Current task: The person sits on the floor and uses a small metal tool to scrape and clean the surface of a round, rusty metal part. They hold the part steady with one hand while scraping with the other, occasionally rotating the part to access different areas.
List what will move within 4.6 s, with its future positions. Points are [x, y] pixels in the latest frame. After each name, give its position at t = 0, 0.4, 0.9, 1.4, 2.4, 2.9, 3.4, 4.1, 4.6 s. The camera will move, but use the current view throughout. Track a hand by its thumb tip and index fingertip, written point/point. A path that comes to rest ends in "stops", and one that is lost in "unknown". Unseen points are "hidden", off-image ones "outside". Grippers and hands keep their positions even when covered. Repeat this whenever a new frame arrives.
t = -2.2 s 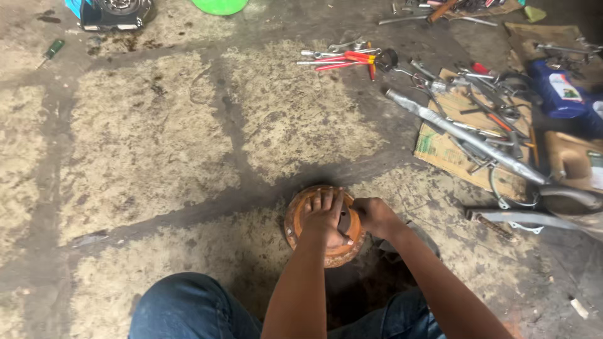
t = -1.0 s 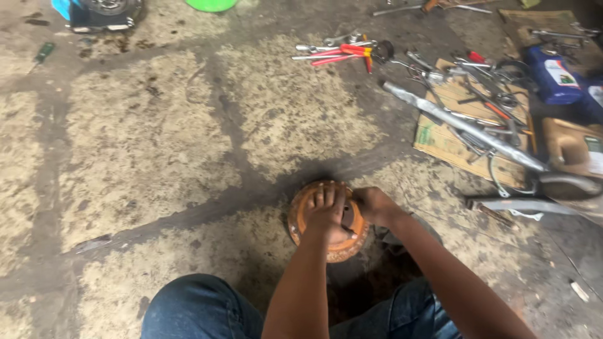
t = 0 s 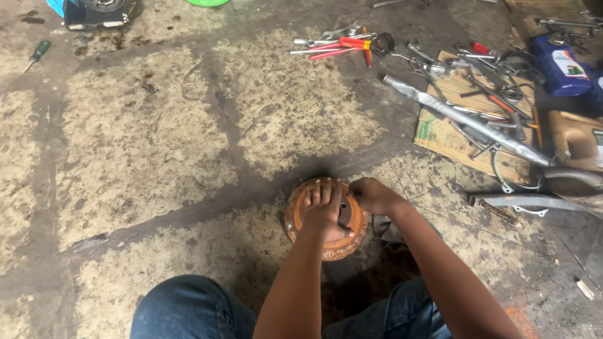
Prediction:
small metal scraping tool: [351, 194] [353, 191] [356, 193] [356, 191] [364, 196] [368, 198] outside [415, 233] [385, 236]
left hand: [352, 237]/[338, 179] [354, 237]/[339, 178] [355, 237]/[342, 179] [354, 236]/[343, 178] [355, 232]/[341, 175] [360, 234]/[343, 178] [355, 230]/[342, 175] [345, 238]/[337, 193] [348, 216]/[324, 197]
right hand: [352, 196]/[348, 194] [356, 199]/[352, 194] [352, 201]/[350, 194] [353, 195]/[349, 192] [357, 201]/[352, 199] [367, 199]/[360, 194] outside [414, 238]/[408, 242] [386, 241]/[382, 242]

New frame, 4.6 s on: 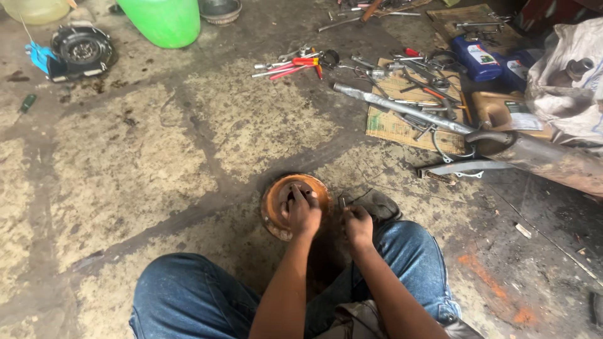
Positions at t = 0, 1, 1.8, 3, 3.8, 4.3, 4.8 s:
round rusty metal part: [295, 206] [275, 216] [276, 206] stops
small metal scraping tool: [345, 206] [319, 212] [301, 209] [304, 211] [303, 207] stops
left hand: [313, 194]/[292, 182] [286, 208]/[280, 212] [287, 197]/[280, 207] stops
right hand: [346, 211]/[343, 212] [315, 211]/[314, 219] [301, 208]/[301, 217] [301, 208]/[307, 215] [301, 204]/[305, 211] stops

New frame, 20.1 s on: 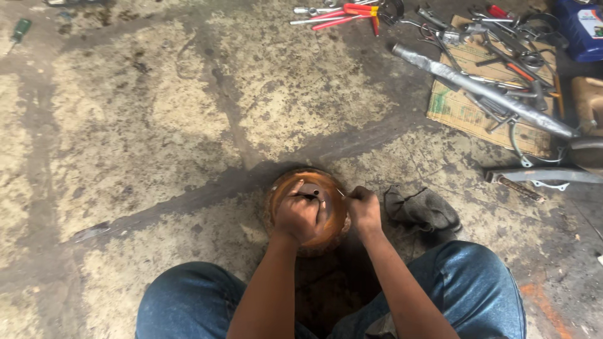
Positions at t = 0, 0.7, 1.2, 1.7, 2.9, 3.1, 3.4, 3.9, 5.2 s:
small metal scraping tool: [343, 193] [387, 191] [385, 191] [356, 209] [335, 211] [335, 212] [338, 209] [343, 215] [348, 206]
left hand: [323, 205]/[315, 210] [336, 206]/[321, 205] [327, 197]/[313, 201] [330, 210]/[314, 210] [324, 199]/[315, 205] [325, 197]/[313, 203] stops
right hand: [345, 199]/[347, 202] [391, 200]/[390, 201] [390, 201]/[382, 206] [354, 212]/[349, 216] [337, 212]/[333, 215] [335, 213]/[332, 217] [336, 208]/[333, 213] [341, 216]/[336, 211] [342, 203]/[338, 203]

